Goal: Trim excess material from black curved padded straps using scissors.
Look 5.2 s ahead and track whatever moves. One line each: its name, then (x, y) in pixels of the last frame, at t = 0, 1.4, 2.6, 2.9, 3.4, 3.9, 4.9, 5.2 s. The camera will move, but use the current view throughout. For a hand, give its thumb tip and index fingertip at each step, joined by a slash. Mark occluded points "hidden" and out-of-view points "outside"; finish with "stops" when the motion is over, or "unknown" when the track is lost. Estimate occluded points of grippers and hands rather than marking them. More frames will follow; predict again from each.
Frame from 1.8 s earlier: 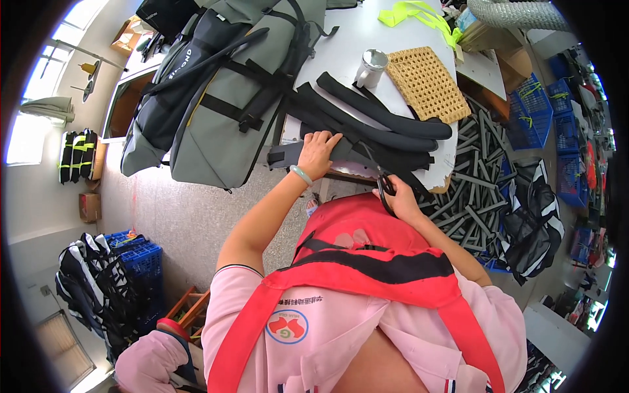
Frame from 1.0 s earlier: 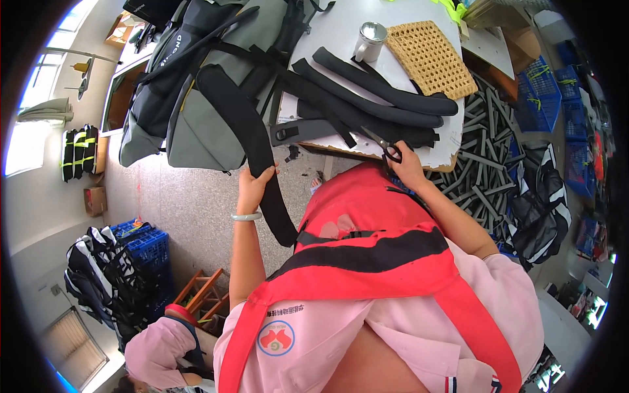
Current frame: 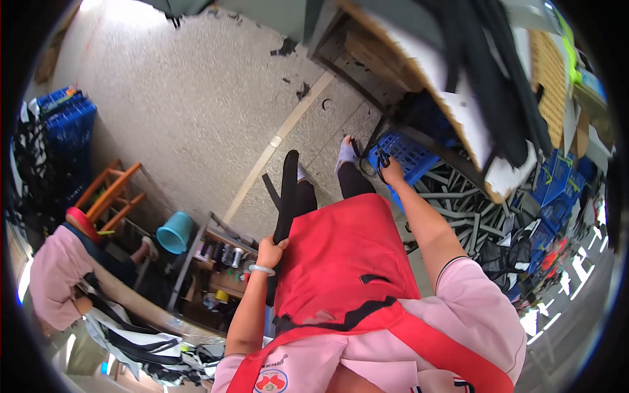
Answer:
black-handled scissors: (379, 157) (332, 181) outside outside hidden hidden (547, 37) (576, 81)
thin black webbing strip: (272, 192) (322, 214) (523, 8) hidden hidden hidden hidden hidden
left hand: (288, 241)/(282, 239) (284, 260)/(277, 228) unknown
right hand: (380, 167)/(385, 161) (321, 204)/(327, 189) outside outside unknown

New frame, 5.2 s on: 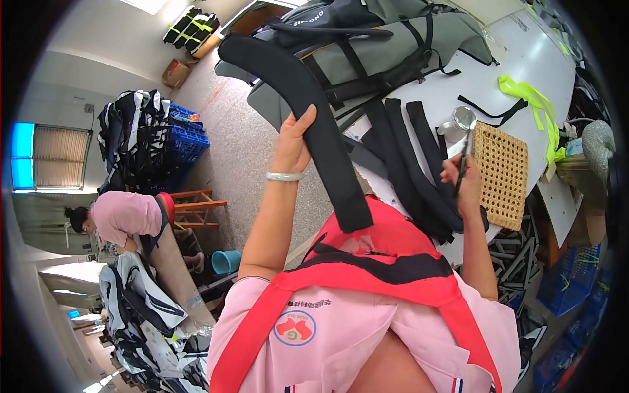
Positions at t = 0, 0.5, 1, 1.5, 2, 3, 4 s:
black-handled scissors: (463, 162) (337, 168) (320, 175) (289, 148) (310, 115) (312, 175) (311, 179)
black curved padded strap: (314, 118) (276, 124) (252, 135) (252, 131) (284, 156) (265, 205) (263, 207)
left hand: (312, 108)/(318, 103) (279, 126)/(288, 119) (253, 134)/(253, 126) (259, 138)/(260, 127) (284, 179)/(288, 170) (265, 156)/(274, 149) (265, 161)/(272, 152)
right hand: (447, 162)/(451, 162) (325, 188)/(335, 179) (314, 199)/(320, 185) (280, 179)/(298, 151) (289, 130)/(303, 121) (303, 211)/(324, 179) (301, 207)/(320, 183)

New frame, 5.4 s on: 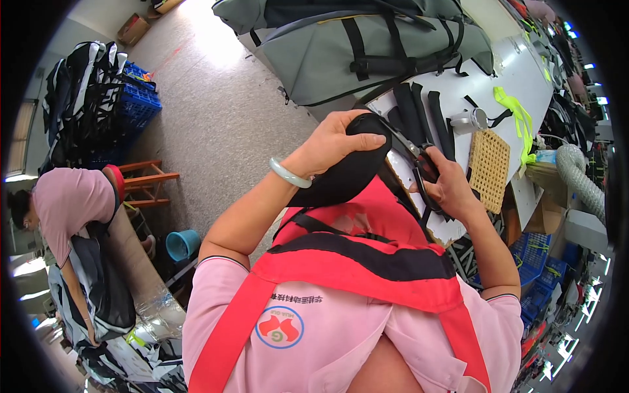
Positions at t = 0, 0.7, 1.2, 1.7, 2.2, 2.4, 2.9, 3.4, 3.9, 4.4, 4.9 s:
black-handled scissors: (417, 156) (430, 157) (434, 160) (437, 160) (428, 168) (425, 167) (434, 172) (447, 179) (451, 176) (449, 155) (444, 156)
black curved padded strap: (336, 186) (338, 188) (336, 187) (342, 182) (342, 183) (340, 184) (338, 190) (343, 199) (342, 202) (344, 197) (345, 195)
left hand: (383, 139)/(383, 133) (392, 154)/(396, 145) (402, 167)/(401, 159) (401, 161)/(402, 155) (395, 160)/(398, 154) (394, 161)/(398, 153) (398, 171)/(400, 162) (407, 191)/(407, 182) (408, 199)/(405, 191) (405, 188)/(409, 177) (407, 187)/(415, 173)
right hand: (407, 189)/(426, 160) (426, 189)/(443, 160) (433, 195)/(446, 165) (434, 204)/(450, 166) (422, 205)/(434, 177) (419, 210)/(425, 174) (429, 215)/(438, 181) (450, 218)/(463, 187) (466, 213)/(474, 177) (467, 198)/(472, 161) (460, 180)/(463, 142)

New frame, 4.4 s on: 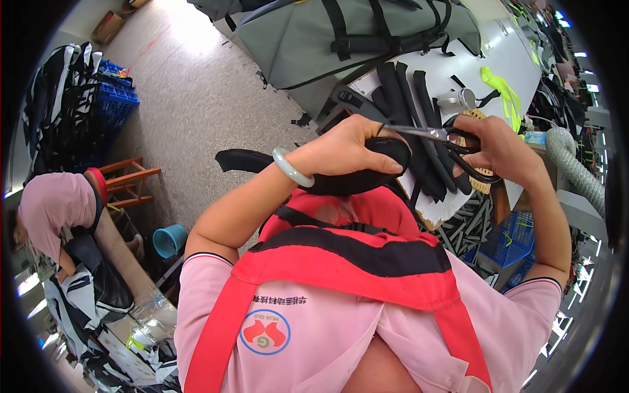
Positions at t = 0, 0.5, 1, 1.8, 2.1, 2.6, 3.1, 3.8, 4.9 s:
black-handled scissors: (440, 137) (435, 138) (431, 132) (389, 113) (426, 104) (362, 125) (366, 152) (358, 151) (346, 150)
black curved padded strap: (330, 184) (331, 182) (330, 184) (331, 172) (324, 118) (248, 76) (238, 70) (248, 68) (265, 73)
left hand: (396, 173)/(398, 160) (398, 171)/(406, 156) (392, 171)/(394, 158) (381, 113)/(384, 102) (324, 153)/(327, 144) (315, 117)/(306, 97) (308, 121)/(302, 99) (317, 139)/(315, 116) (312, 136)/(307, 113)
right hand: (461, 182)/(465, 143) (453, 163)/(455, 124) (454, 148)/(458, 118) (370, 140)/(377, 127) (396, 112)/(399, 107) (357, 163)/(365, 142) (365, 195)/(374, 163) (355, 196)/(367, 162) (345, 202)/(361, 155)

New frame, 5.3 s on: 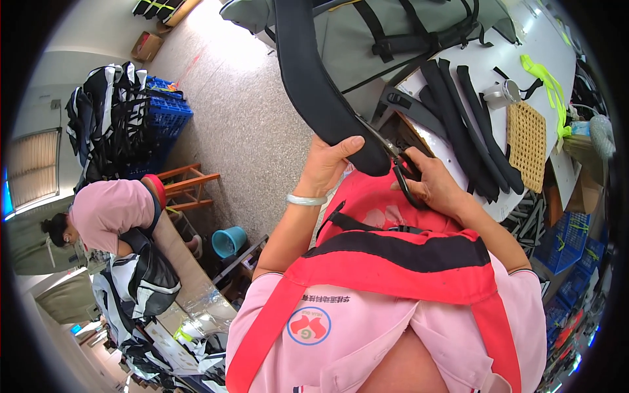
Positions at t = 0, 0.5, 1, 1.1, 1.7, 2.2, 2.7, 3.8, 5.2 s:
black-handled scissors: (395, 155) (392, 148) (388, 151) (391, 151) (390, 144) (385, 143) (386, 141) (386, 142) (441, 140)
black curved padded strap: (307, 84) (319, 83) (310, 86) (312, 86) (310, 84) (307, 87) (312, 88) (316, 89) (352, 66)
left hand: (360, 142)/(355, 119) (352, 128)/(352, 113) (357, 137)/(352, 118) (355, 140)/(353, 123) (346, 129)/(344, 111) (349, 135)/(345, 117) (353, 135)/(351, 119) (358, 140)/(354, 120) (372, 109)/(374, 102)
right hand: (393, 187)/(405, 168) (394, 182)/(402, 157) (391, 182)/(401, 162) (394, 181)/(403, 163) (395, 176)/(405, 150) (393, 177)/(400, 150) (393, 176)/(402, 148) (392, 169)/(398, 149) (431, 153)/(439, 149)

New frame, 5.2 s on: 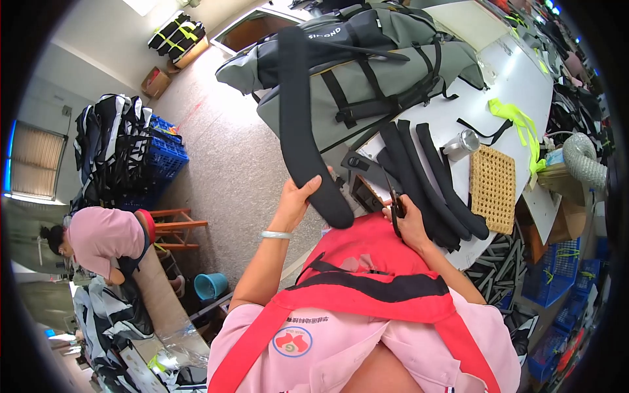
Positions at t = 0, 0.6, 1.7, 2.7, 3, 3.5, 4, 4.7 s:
black-handled scissors: (394, 199) (412, 212) (447, 224) (381, 183) (380, 189) (413, 137) (404, 142) (372, 190)
black curved padded strap: (299, 142) (328, 62) (325, 73) stops
black curved padded strap: (409, 182) (409, 182) (405, 169) (320, 132) (313, 126) (344, 180) (341, 214) (330, 209)
left hand: (321, 177)/(325, 169) (346, 74)/(354, 85) (387, 176)/(392, 188) (329, 146)/(331, 136) (314, 123)/(314, 116) (337, 205)/(338, 196) (354, 203)/(348, 189) (339, 156)/(343, 156)
right hand: (384, 212)/(392, 208) (408, 221)/(412, 219) (450, 223)/(453, 208) (362, 197)/(375, 191) (364, 204)/(375, 196) (385, 156)/(395, 150) (375, 161)/(385, 162) (361, 225)/(378, 195)

